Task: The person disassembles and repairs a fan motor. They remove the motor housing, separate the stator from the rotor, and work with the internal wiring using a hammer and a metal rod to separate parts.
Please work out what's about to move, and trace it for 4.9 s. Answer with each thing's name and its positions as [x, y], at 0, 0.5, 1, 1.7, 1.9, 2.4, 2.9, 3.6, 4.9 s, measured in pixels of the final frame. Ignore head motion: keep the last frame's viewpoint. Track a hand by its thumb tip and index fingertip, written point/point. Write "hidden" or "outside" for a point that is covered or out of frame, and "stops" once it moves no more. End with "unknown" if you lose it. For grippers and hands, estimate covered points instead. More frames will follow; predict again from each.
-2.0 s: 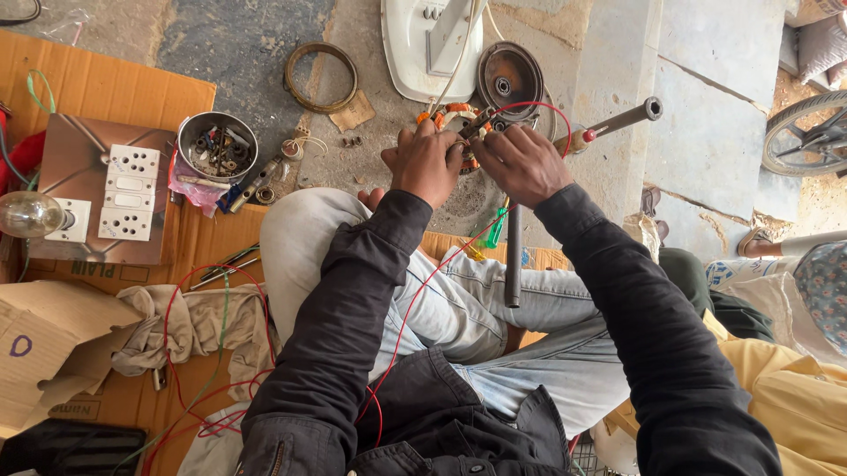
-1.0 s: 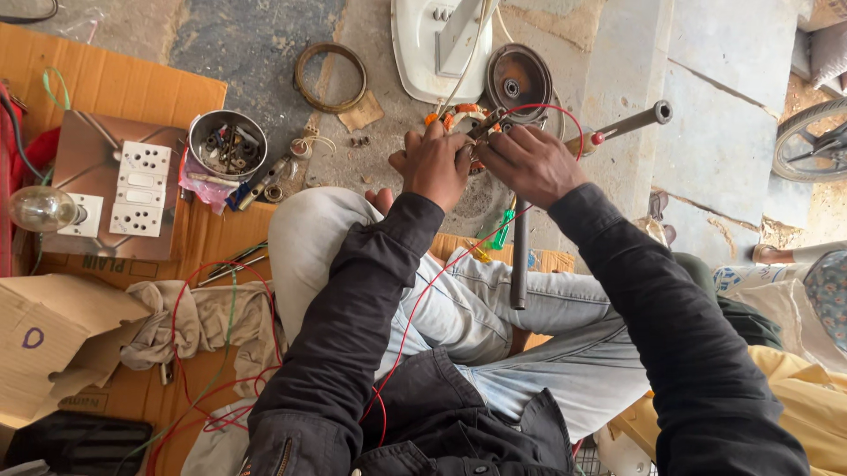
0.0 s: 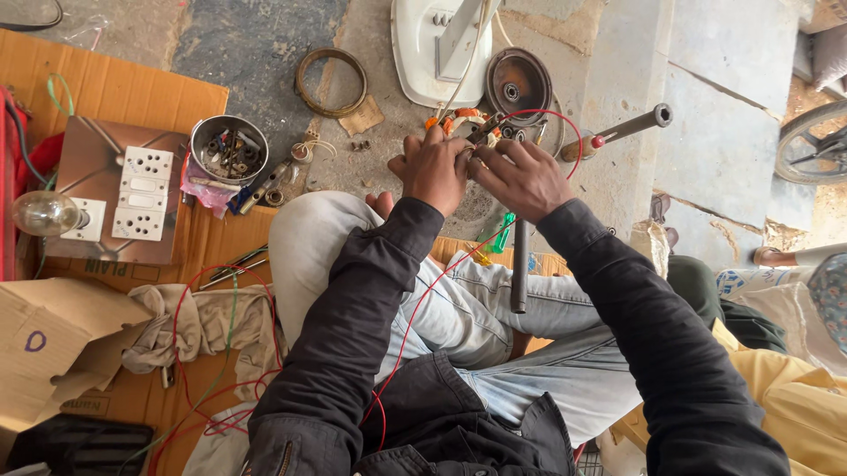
stator with orange coils and shaft: [464, 139] [468, 144] [474, 156] [478, 161] [478, 161] [476, 162] [478, 159] [479, 165] [472, 166]
long red wire: [466, 257] [479, 260] [498, 268] [526, 261] [526, 250] [524, 252] [520, 258] [518, 256] [492, 264]
left hand: [465, 159]/[466, 150] [471, 157]/[459, 146] [513, 139]/[500, 118] [512, 130]/[510, 117] [511, 128]/[509, 114] [515, 124]/[510, 109] [511, 122]/[507, 108] [514, 132]/[511, 118] [503, 140]/[505, 124]
right hand: [491, 176]/[477, 162] [481, 157]/[501, 138] [491, 151]/[497, 138] [497, 166]/[503, 161] [489, 169]/[493, 154] [484, 160]/[488, 143] [488, 164]/[489, 151] [487, 167]/[493, 154] [490, 166]/[495, 147]

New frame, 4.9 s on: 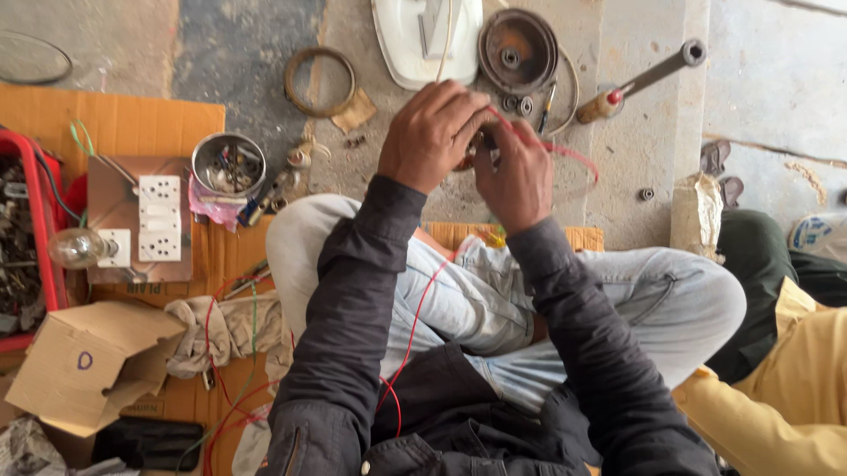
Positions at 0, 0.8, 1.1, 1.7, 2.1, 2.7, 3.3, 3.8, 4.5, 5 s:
stator with orange coils and shaft: [468, 145] [465, 145] [458, 148] [466, 149] [469, 139] [457, 142] [443, 134] [443, 134] [443, 134] hidden
round metal motor cover: [516, 50] [516, 50] [516, 50] [516, 50] [516, 50] [516, 50] [516, 50] [495, 47] [528, 77] [504, 67]
long red wire: [447, 259] [458, 247] [459, 244] [459, 222] [472, 234] [517, 220] [478, 297] [450, 309] stops
left hand: [485, 115]/[482, 99] [488, 110]/[478, 100] [485, 109]/[476, 97] [488, 115]/[482, 102] [482, 100]/[476, 91] [481, 117]/[472, 109] [426, 73]/[435, 74] [349, 64]/[365, 74] [487, 130]/[473, 66] [419, 98]/[417, 83]
right hand: [480, 144]/[483, 123] [474, 140]/[477, 131] [466, 143]/[467, 129] [473, 141]/[476, 127] [467, 142]/[476, 108] [782, 19]/[771, 36] [553, 93]/[553, 93] [499, 82]/[497, 83] [547, 118]/[530, 89] [526, 108]/[516, 78]

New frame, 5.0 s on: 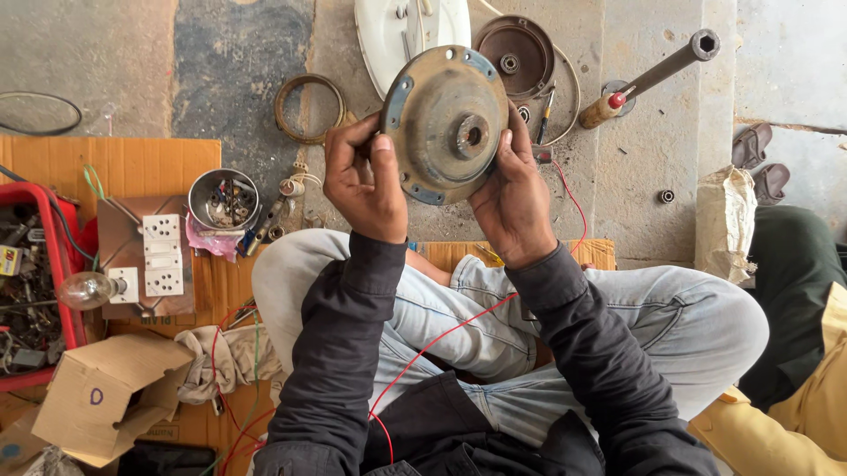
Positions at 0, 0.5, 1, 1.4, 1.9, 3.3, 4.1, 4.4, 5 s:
round metal motor cover: [445, 126] [449, 125] [436, 137] [438, 139] [434, 152] [428, 153] [425, 171] [435, 170] [427, 182]
hammer with steel handle: [543, 155] [543, 155] [543, 155] [543, 155] [543, 155] [543, 155] [543, 155] [543, 155] [513, 228]
left hand: [384, 138]/[383, 121] [381, 133]/[383, 117] [362, 138]/[370, 135] [368, 141]/[375, 142] [371, 141]/[367, 126] [431, 158]/[424, 150] [439, 181]/[425, 170] [421, 177]/[411, 152] [425, 150]/[399, 162]
right hand: [508, 132]/[499, 97] [513, 131]/[502, 97] [496, 138]/[494, 105] [494, 141]/[490, 109] [486, 149]/[489, 123] outside/[593, 6] outside [538, 87]/[594, 56] [501, 203]/[510, 187]

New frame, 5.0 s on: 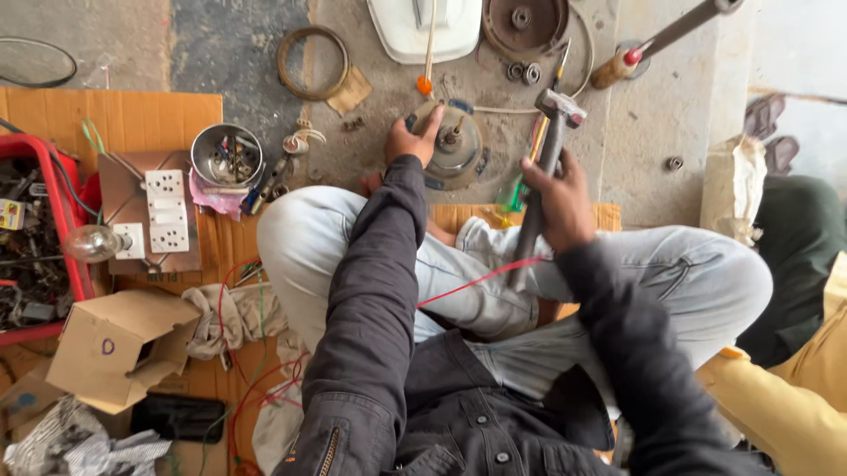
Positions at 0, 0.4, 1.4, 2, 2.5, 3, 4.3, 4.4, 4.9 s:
stator with orange coils and shaft: hidden hidden hidden hidden hidden hidden [456, 160] [436, 144] [276, 189]
round metal motor cover: [443, 143] [449, 143] [451, 147] [444, 146] [445, 158] [448, 152] [438, 160] [423, 146] [294, 185]
hammer with steel handle: [543, 178] [486, 215] [493, 202] [485, 197] [559, 188] [561, 188] [542, 210] [562, 210] [562, 210]
left hand: [444, 108]/[415, 121] [446, 111]/[409, 120] [444, 114]/[409, 124] [442, 114]/[411, 125] [442, 130]/[425, 118] [468, 160]/[458, 138] [403, 131]/[448, 116] [380, 132]/[427, 105] [283, 175]/[301, 147]
right hand: [520, 164]/[530, 149] [475, 217]/[502, 179] [476, 218]/[512, 176] [468, 213]/[501, 170] [538, 199]/[570, 166] [544, 198]/[576, 168] [524, 136]/[538, 178] [531, 151]/[540, 181] [509, 240]/[519, 229]

